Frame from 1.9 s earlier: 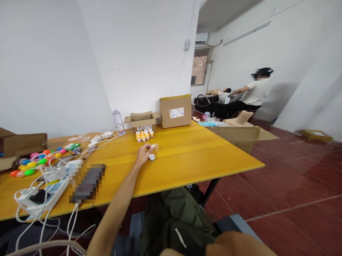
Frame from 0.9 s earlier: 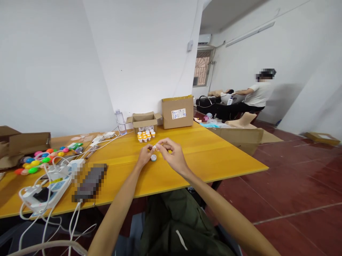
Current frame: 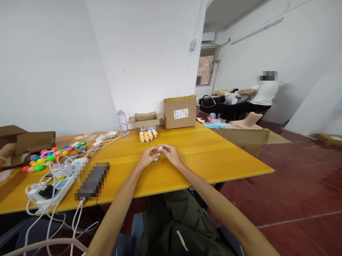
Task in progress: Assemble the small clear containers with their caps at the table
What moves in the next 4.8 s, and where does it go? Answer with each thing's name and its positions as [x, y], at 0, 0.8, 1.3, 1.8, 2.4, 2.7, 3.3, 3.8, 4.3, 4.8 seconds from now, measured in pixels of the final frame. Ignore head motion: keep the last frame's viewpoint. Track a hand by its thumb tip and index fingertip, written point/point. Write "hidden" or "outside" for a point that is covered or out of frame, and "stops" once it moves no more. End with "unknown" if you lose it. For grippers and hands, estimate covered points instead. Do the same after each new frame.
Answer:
small white insert piece: [160, 148] [158, 153] stops
right hand: [159, 149]/[157, 148] [157, 153]/[154, 153] [157, 154]/[154, 155] [157, 154]/[154, 155] [156, 154]/[153, 155] [157, 154]/[153, 155] [156, 154]/[154, 156] stops

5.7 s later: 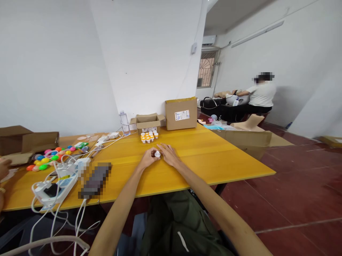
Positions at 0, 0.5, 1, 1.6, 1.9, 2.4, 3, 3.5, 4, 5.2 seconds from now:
left hand: [160, 159]/[158, 154] [157, 157]/[158, 151] [159, 158]/[158, 152] [160, 155]/[159, 150] [159, 153]/[159, 148] [158, 150]/[159, 150] stops

